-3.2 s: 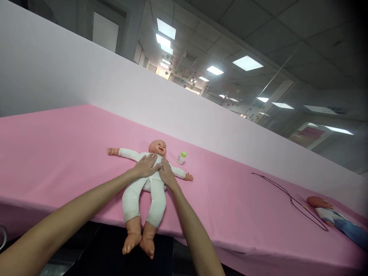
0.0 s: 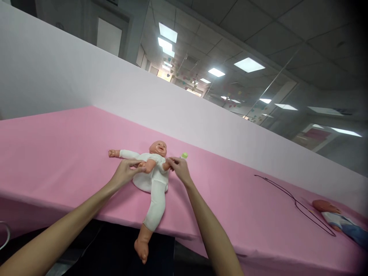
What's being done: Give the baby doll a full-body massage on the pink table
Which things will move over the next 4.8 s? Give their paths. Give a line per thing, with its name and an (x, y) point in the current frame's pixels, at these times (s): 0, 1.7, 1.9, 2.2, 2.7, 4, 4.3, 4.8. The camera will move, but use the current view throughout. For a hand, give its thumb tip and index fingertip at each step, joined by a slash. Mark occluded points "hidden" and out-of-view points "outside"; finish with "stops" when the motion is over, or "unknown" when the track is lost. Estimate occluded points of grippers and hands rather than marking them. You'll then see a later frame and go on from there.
right hand: (168, 159)/(168, 165) (169, 160)/(169, 166) (163, 162)/(164, 169) (187, 160)/(189, 167) (162, 162)/(162, 168) (182, 157)/(181, 162) (187, 165)/(188, 171) (161, 166)/(162, 174)

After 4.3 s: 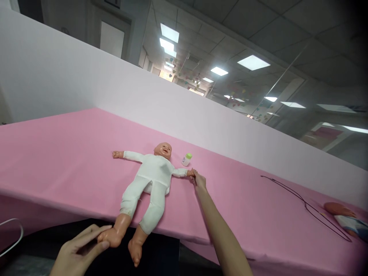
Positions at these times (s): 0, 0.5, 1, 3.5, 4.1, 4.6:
left hand: (112, 236)/(114, 229) (150, 165)/(150, 167) unknown
right hand: (191, 165)/(193, 171) (165, 166)/(167, 175) (194, 163)/(194, 169) (173, 192)/(172, 185) (168, 267)/(171, 240) (166, 181)/(168, 173)

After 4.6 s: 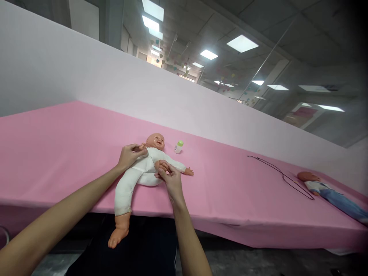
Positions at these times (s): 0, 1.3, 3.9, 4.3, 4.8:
baby doll in white bodysuit: (147, 165) (147, 164) (150, 167) (151, 165) (154, 166)
left hand: (147, 150)/(144, 151) (127, 137)/(127, 147) (142, 144)/(140, 151) (134, 141)/(131, 138) (118, 144)/(116, 145)
right hand: (157, 168)/(159, 161) (166, 223)/(169, 208) (162, 208)/(165, 195) (170, 194)/(169, 183) (189, 262)/(171, 241)

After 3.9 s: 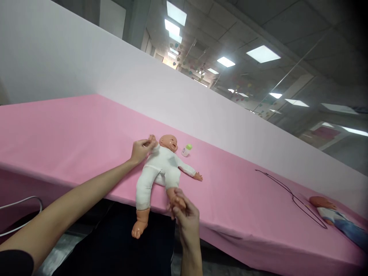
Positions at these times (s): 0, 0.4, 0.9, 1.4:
left hand: (156, 142)/(152, 148) (147, 137)/(145, 134) (132, 139)/(129, 139) (166, 137)/(159, 133)
right hand: (170, 204)/(174, 193) (178, 193)/(178, 183) (189, 262)/(173, 238) (194, 173)/(183, 175)

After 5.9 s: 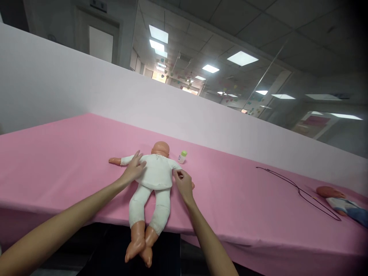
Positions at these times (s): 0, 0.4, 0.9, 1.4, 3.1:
left hand: (147, 161)/(145, 154) (161, 171)/(162, 167) (177, 143)/(182, 147) (180, 143)/(185, 150) (156, 160)/(154, 164)
right hand: (174, 170)/(172, 174) (161, 171)/(161, 165) (184, 154)/(181, 155) (185, 154)/(183, 150) (162, 163)/(162, 157)

